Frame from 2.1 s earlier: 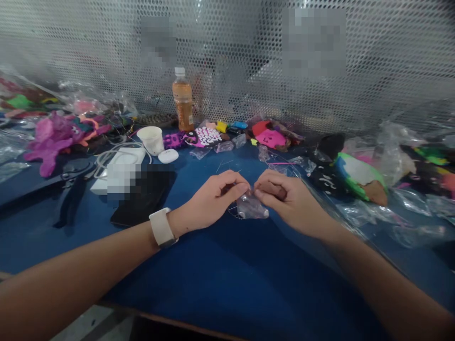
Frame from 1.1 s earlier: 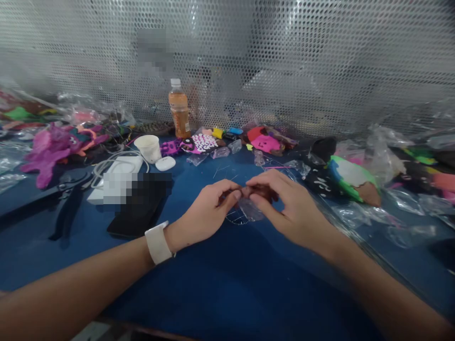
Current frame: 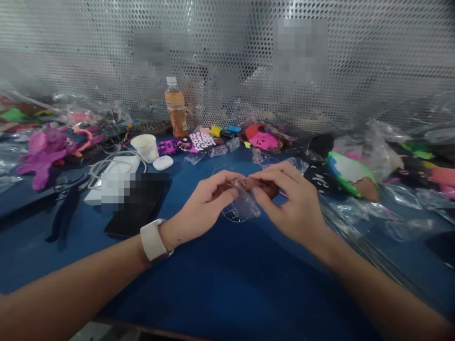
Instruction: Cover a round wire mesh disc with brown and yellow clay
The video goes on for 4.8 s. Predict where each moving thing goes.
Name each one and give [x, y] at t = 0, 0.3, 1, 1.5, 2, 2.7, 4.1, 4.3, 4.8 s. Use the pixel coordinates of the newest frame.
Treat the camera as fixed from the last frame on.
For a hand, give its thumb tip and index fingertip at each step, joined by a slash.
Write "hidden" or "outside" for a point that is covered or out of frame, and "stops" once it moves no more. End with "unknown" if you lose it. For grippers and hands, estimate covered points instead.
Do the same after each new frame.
small clear plastic bag: [245, 202] [251, 201] [240, 190] [241, 195] [248, 191] [249, 194] [242, 187] [243, 190] [239, 183]
left hand: [240, 186]/[248, 184] [245, 193]/[245, 187] [238, 192]/[240, 188] [238, 193]/[244, 183] [238, 197]/[250, 182] [239, 192]/[244, 184] [236, 183]/[240, 187] [238, 187]/[238, 196] [234, 183]/[237, 194]
right hand: [255, 188]/[248, 182] [253, 189]/[243, 178] [243, 196]/[242, 198] [242, 193]/[243, 188] [251, 182]/[252, 188] [244, 191]/[247, 186] [247, 188]/[250, 184] [253, 192]/[256, 182] [246, 194]/[237, 188]

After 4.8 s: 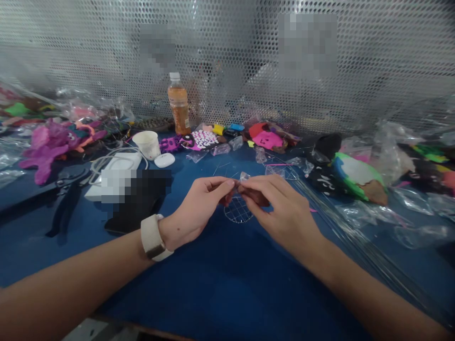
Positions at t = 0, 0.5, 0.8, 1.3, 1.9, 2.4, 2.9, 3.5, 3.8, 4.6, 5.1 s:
small clear plastic bag: [242, 183] [251, 180] [243, 191] [245, 186] [241, 181] [239, 191] [237, 206] [241, 210] [251, 211] [250, 214] [254, 214]
brown clay piece: [270, 191] [270, 192] [270, 192] [271, 194] [273, 196] [259, 212] [267, 205] [267, 205] hidden hidden hidden
left hand: [237, 183]/[240, 194] [244, 196]/[253, 188] [239, 183]/[241, 183] [239, 179]/[232, 183] [237, 179]/[233, 179] [232, 184]/[239, 178] [235, 188]/[240, 188] [239, 191]/[244, 197] [245, 190]/[246, 198] [244, 185]/[244, 194] [248, 186]/[246, 197]
right hand: [249, 194]/[239, 188] [256, 187]/[249, 184] [255, 186]/[250, 174] [259, 176]/[259, 189] [253, 189]/[252, 195] [249, 205]/[248, 210] [245, 196]/[246, 193] [247, 200]/[247, 206] [249, 194]/[248, 198] [255, 190]/[256, 206] [255, 188]/[255, 201]

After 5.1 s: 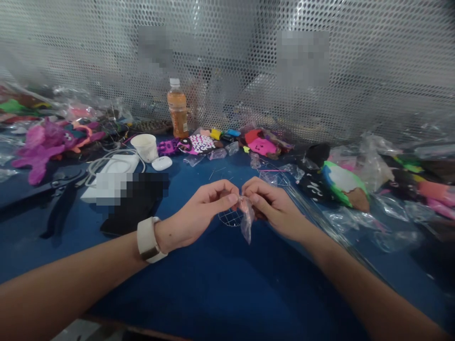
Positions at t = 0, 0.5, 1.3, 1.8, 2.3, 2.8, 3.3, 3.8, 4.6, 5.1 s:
small clear plastic bag: [246, 219] [237, 194] [238, 182] [231, 157] hidden hidden hidden hidden hidden hidden
brown clay piece: hidden [260, 199] [258, 209] [265, 202] [271, 197] [259, 200] [246, 204] [242, 202] [242, 184] [236, 189]
left hand: [241, 192]/[239, 203] [233, 191]/[237, 193] [238, 204]/[243, 190] [229, 177]/[243, 162] [250, 178]/[257, 172] [250, 219]/[267, 192] [243, 207]/[248, 202] [243, 213]/[250, 195] [230, 186]/[238, 183] [237, 195]/[243, 192]
right hand: [247, 194]/[247, 206] [255, 199]/[257, 185] [250, 206]/[241, 196] [254, 222]/[233, 217] [273, 192]/[258, 193] [253, 210]/[250, 192] [237, 209]/[234, 192] [235, 201]/[232, 190] [254, 184]/[251, 179] [245, 195]/[239, 190]

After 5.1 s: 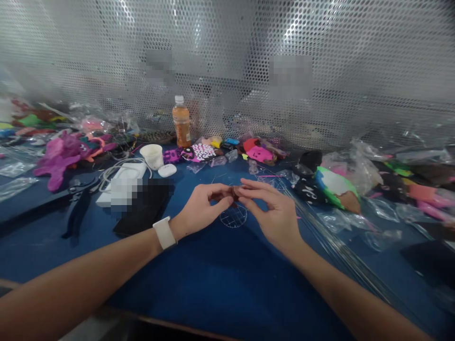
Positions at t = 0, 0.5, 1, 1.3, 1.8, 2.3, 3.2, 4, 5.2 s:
brown clay piece: [235, 192] [225, 194] [241, 195] [242, 193] [239, 196] [235, 195] [244, 191] [240, 198] [239, 202]
left hand: [236, 198]/[242, 195] [242, 206]/[237, 194] [238, 198]/[235, 193] [241, 199]/[238, 196] [237, 196]/[238, 201] [234, 190]/[239, 203] [232, 190]/[234, 191] [234, 193]/[234, 208] [236, 199]/[233, 210]
right hand: [243, 198]/[238, 193] [241, 207]/[228, 196] [238, 202]/[237, 189] [247, 192]/[244, 194] [252, 192]/[243, 180] [241, 201]/[240, 178] [254, 184]/[249, 185] [239, 202]/[242, 188] [253, 193]/[244, 192]

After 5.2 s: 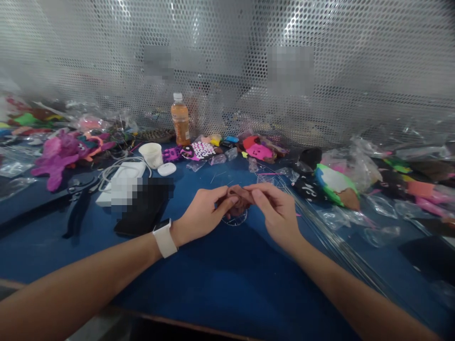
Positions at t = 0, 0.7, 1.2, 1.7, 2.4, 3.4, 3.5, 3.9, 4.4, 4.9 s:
brown clay piece: [239, 201] [236, 198] [234, 195] [241, 192] [238, 200] [242, 197] [242, 196] [236, 200] [235, 210] [242, 199]
left hand: [236, 198]/[234, 208] [239, 199]/[229, 209] [232, 186]/[233, 204] [235, 201]/[241, 192] [215, 184]/[225, 185] [240, 194]/[247, 200] [242, 196]/[247, 200] [243, 201]/[240, 206] [234, 193]/[229, 220] [242, 206]/[244, 195]
right hand: [253, 192]/[244, 191] [235, 203]/[237, 198] [240, 198]/[238, 191] [238, 196]/[240, 182] [242, 202]/[231, 196] [243, 200]/[239, 190] [242, 200]/[240, 191] [241, 207]/[234, 195] [234, 219]/[234, 204] [245, 199]/[246, 203]

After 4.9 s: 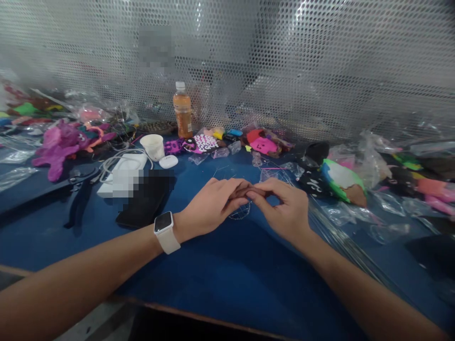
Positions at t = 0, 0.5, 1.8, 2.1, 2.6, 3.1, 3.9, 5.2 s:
brown clay piece: [247, 192] [246, 193] [237, 193] [245, 194] [238, 245] [243, 244] [245, 248] hidden
left hand: [247, 199]/[249, 189] [243, 194]/[250, 201] [248, 207]/[238, 188] [247, 207]/[245, 193] [222, 174]/[232, 187] [224, 177]/[233, 190] [235, 185]/[240, 207] [275, 288]/[271, 271]
right hand: [251, 192]/[252, 196] [244, 205]/[250, 183] [242, 193]/[245, 200] [249, 185]/[243, 187] [241, 237]/[223, 248] [238, 223]/[230, 238] [232, 216]/[250, 245] outside/[235, 326]

